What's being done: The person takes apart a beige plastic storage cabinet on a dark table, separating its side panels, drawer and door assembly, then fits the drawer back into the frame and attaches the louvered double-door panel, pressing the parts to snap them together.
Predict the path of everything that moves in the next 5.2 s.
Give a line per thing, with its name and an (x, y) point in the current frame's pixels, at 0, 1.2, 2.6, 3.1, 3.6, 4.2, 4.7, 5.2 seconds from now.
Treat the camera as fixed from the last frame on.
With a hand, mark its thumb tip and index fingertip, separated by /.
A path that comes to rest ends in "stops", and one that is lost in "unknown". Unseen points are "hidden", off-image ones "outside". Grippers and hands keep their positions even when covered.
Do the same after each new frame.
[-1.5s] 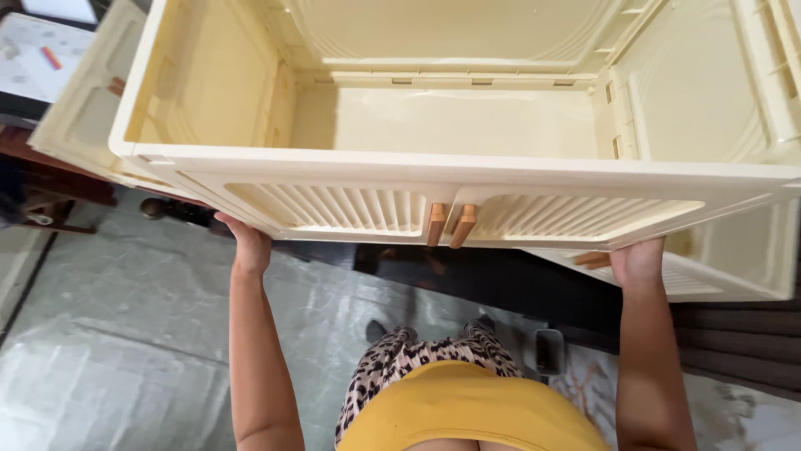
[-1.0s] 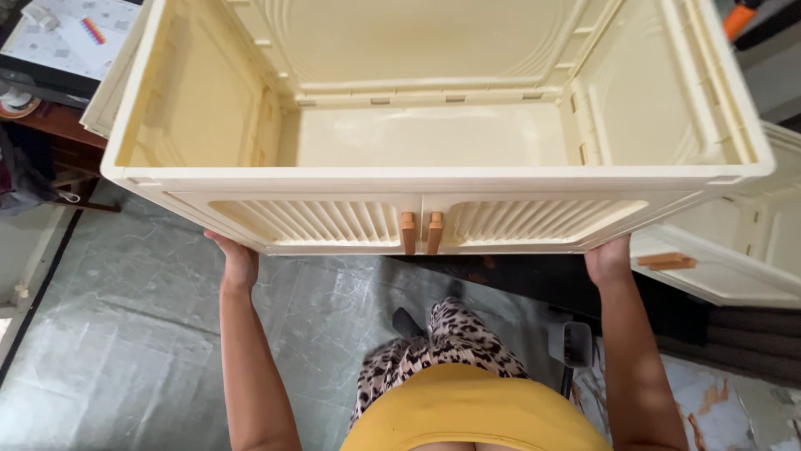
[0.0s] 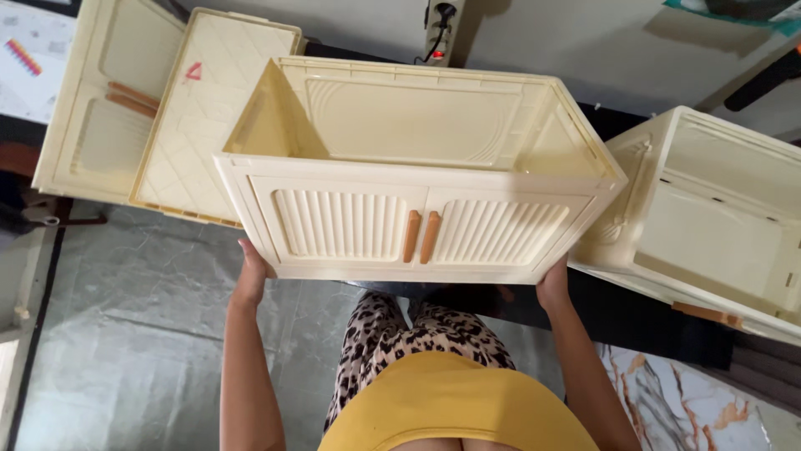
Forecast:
beige foldable plastic cabinet with louvered doors: (419, 169) (456, 160) (442, 189) (441, 194) (441, 194) (432, 194) (426, 189) (429, 195)
left hand: (243, 238)/(265, 227) (303, 193)/(323, 195) (305, 208)/(318, 201) (275, 241)/(279, 201) (298, 221)/(307, 195) (307, 189)/(295, 157) (294, 191)/(289, 160) (294, 194)/(288, 163)
right hand: (564, 241)/(546, 229) (577, 240)/(557, 238) (544, 263)/(529, 255) (605, 303)/(609, 288) (394, 238)/(394, 225) (297, 260)/(300, 246) (287, 266)/(291, 253) (287, 256)/(297, 240)

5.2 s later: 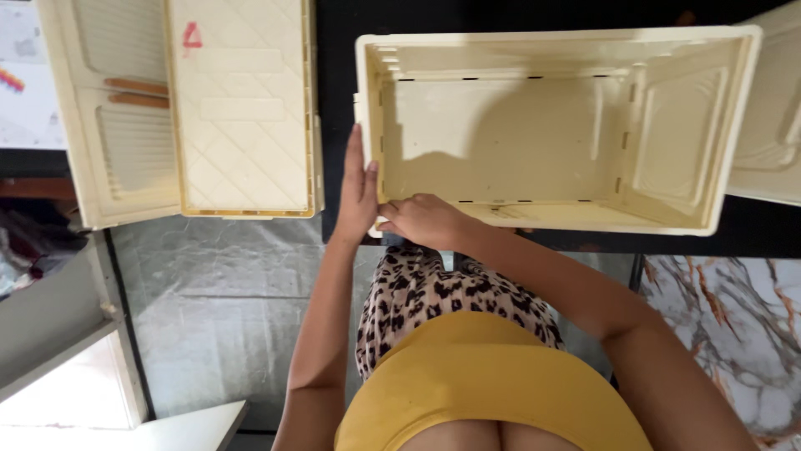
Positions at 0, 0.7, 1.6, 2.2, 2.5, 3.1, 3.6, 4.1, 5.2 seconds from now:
beige foldable plastic cabinet with louvered doors: (536, 135) (516, 131) (517, 130) (509, 126) (502, 128) (500, 129) (496, 146) (497, 155) (486, 137)
left hand: (373, 164)/(357, 129) (511, 205)/(516, 170) (585, 231)/(606, 214) (582, 218)/(604, 200) (574, 215)/(578, 196) (464, 178)/(474, 137) (442, 176)/(434, 140) (437, 185)/(426, 154) (482, 64)/(486, 14)
right hand: (381, 232)/(384, 212) (622, 203)/(629, 186) (626, 220)/(642, 196) (610, 214)/(644, 191) (592, 210)/(606, 195) (596, 139)/(598, 124) (575, 100)/(571, 93) (553, 108)/(551, 95) (511, 213)/(497, 212)

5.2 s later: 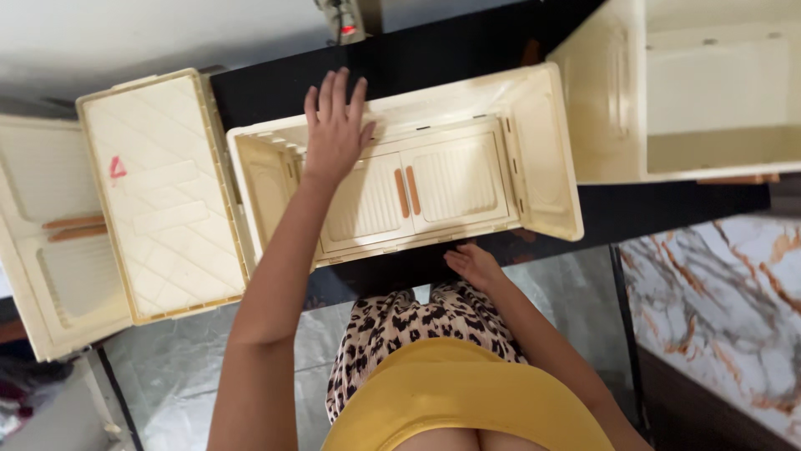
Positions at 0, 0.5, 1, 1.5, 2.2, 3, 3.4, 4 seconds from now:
beige foldable plastic cabinet with louvered doors: (407, 178) (408, 177) (413, 169) (415, 162) (443, 102) (369, 97) (367, 134) (383, 170)
left hand: (373, 121)/(358, 82) (367, 110)/(363, 87) (369, 96)/(359, 92) (334, 91)/(318, 92) (256, 139)/(247, 117) (327, 224)/(312, 207) (344, 239)/(355, 231) (364, 265)/(380, 258)
right hand: (458, 238)/(447, 241) (446, 226)/(446, 230) (438, 230)/(444, 224) (463, 223)/(469, 210) (532, 144)/(557, 106) (508, 26)/outside outside (317, 64)/(296, 48)

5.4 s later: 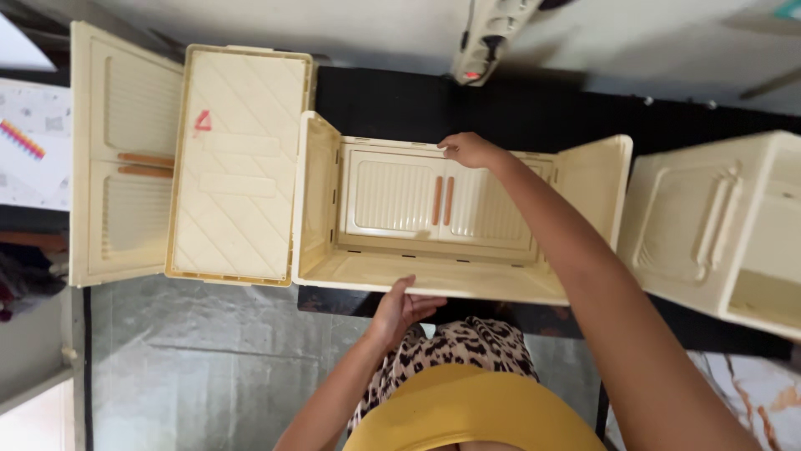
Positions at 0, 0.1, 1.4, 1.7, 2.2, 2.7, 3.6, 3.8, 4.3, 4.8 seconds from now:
left hand: (411, 277)/(436, 284) (407, 268)/(437, 284) (335, 264)/(329, 252) (337, 261)/(328, 255) (337, 275)/(326, 245) (377, 277)/(367, 260) (413, 277)/(402, 267) (413, 276)/(402, 267) (417, 273)/(405, 264) (425, 263)/(409, 255)
right hand: (437, 152)/(432, 145) (456, 160)/(452, 150) (366, 279)/(370, 261) (355, 277)/(363, 265) (360, 290)/(360, 264) (580, 301)/(597, 290) (537, 288)/(561, 289) (536, 288)/(564, 289) (565, 301)/(592, 284) (505, 275)/(508, 268)

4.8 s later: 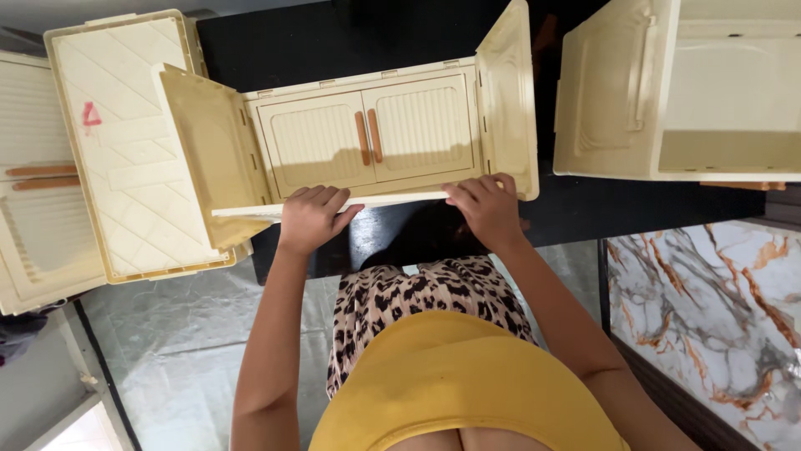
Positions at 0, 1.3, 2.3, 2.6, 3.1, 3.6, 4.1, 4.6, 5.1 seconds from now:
beige foldable plastic cabinet with louvered doors: (363, 140) (389, 144) (383, 140) (362, 138) (362, 142) (354, 140) (369, 139) (372, 142) (373, 144)
left hand: (360, 204)/(342, 199) (349, 211)/(332, 183) (346, 209)/(334, 183) (275, 195)/(251, 169) (214, 203)/(188, 185) (250, 207)/(226, 187) (300, 204)/(270, 181) (318, 206)/(289, 184) (350, 206)/(318, 184)
right hand: (447, 197)/(446, 188) (442, 89)/(435, 87) (443, 136)/(434, 112) (524, 189)/(548, 167) (519, 190)/(536, 164) (452, 200)/(463, 173) (407, 206)/(405, 177) (399, 206)/(395, 177) (347, 186)/(344, 172)

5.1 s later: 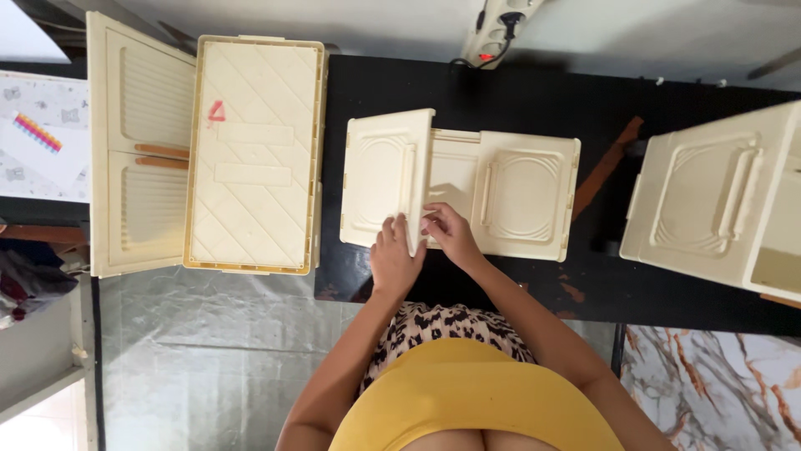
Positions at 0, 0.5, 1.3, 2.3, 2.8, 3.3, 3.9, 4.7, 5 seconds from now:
beige foldable plastic cabinet with louvered doors: (458, 190) (460, 193) (466, 193) (464, 194) (473, 200) (469, 197) (472, 196) (470, 196) (466, 195)
left hand: (423, 242)/(399, 215) (406, 249)/(389, 219) (375, 234)/(350, 213) (366, 182)/(360, 172) (372, 189)/(367, 181) (369, 187)/(365, 180) (367, 204)/(366, 198) (369, 238)/(367, 224) (362, 232)/(358, 218)
right hand: (424, 222)/(423, 209) (436, 223)/(441, 209) (453, 226)/(460, 212) (376, 181)/(372, 145) (379, 189)/(381, 154) (376, 188)/(376, 153) (378, 188)/(377, 152) (372, 186)/(371, 148) (367, 191)/(367, 151)

